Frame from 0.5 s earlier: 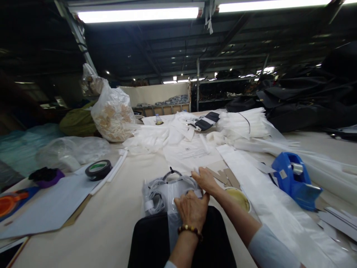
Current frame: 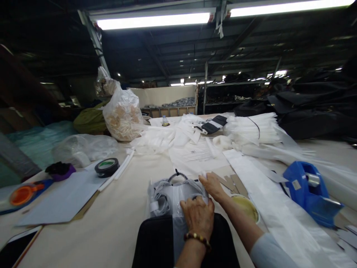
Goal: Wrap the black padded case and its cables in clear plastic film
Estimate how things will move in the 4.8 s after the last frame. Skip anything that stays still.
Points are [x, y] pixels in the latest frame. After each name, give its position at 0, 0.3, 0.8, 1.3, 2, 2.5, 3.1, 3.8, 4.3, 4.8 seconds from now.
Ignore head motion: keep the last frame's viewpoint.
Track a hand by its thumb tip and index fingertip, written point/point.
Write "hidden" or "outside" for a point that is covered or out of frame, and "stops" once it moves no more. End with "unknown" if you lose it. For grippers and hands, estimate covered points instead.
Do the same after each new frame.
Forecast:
black padded case with wrapped cables: [178, 227] [180, 229] [181, 229] [180, 231] [183, 246] [186, 260] [183, 247] hidden hidden [184, 228]
left hand: [208, 198]/[206, 204] [204, 204]/[201, 205] [153, 207]/[156, 195] [157, 211]/[152, 196] [150, 237]/[150, 235] outside/[148, 242] unknown
right hand: [198, 176]/[202, 181] [201, 180]/[204, 183] [202, 199]/[201, 193] [200, 205]/[202, 191] [210, 216]/[210, 220] [221, 237]/[216, 241] [221, 237]/[215, 224] unknown

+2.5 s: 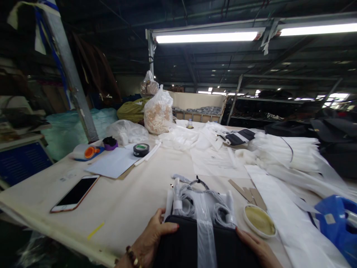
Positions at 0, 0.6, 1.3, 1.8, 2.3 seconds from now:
black padded case with wrapped cables: [204, 232] [200, 224] hidden hidden [202, 212]
right hand: [237, 227]/[230, 232] [237, 225]/[231, 218] unknown

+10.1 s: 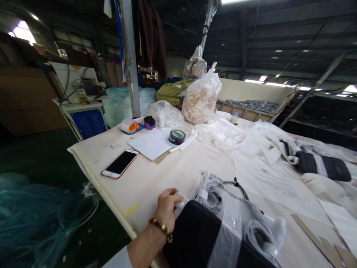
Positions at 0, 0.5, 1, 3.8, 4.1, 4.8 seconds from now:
black padded case with wrapped cables: [226, 231] [225, 241] [224, 255] outside outside outside
clear plastic film strip: [181, 203] [168, 202] hidden outside outside [197, 214]
left hand: [181, 199]/[176, 192] [156, 189]/[148, 181] [183, 226]/[184, 217] unknown

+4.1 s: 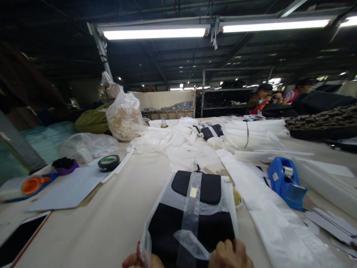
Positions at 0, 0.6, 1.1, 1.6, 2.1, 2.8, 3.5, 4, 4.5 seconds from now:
black padded case with wrapped cables: [192, 217] [187, 210] [187, 210] [187, 211] [186, 213] [184, 214] [185, 214] [186, 212] [186, 211]
clear plastic film strip: [164, 232] [129, 220] [129, 220] [129, 220] [129, 220] [129, 220] [129, 220] [129, 220] [123, 206]

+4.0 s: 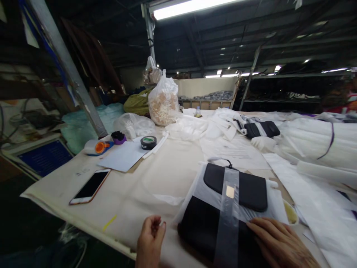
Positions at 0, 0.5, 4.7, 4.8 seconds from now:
clear plastic film strip: [166, 199] [164, 186] outside outside
left hand: [168, 221]/[165, 220] [177, 189]/[180, 194] unknown
right hand: [261, 239]/[248, 228] [259, 241]/[246, 227] [332, 254]/[314, 248] [332, 255]/[317, 250]

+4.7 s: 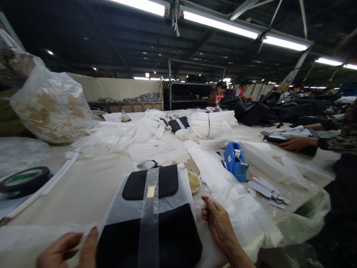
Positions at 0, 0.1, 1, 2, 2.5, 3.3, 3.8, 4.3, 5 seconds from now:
clear plastic film strip: [218, 205] [217, 205] [221, 209] [112, 232] [41, 246] [56, 221] [146, 214] [141, 208] [130, 206]

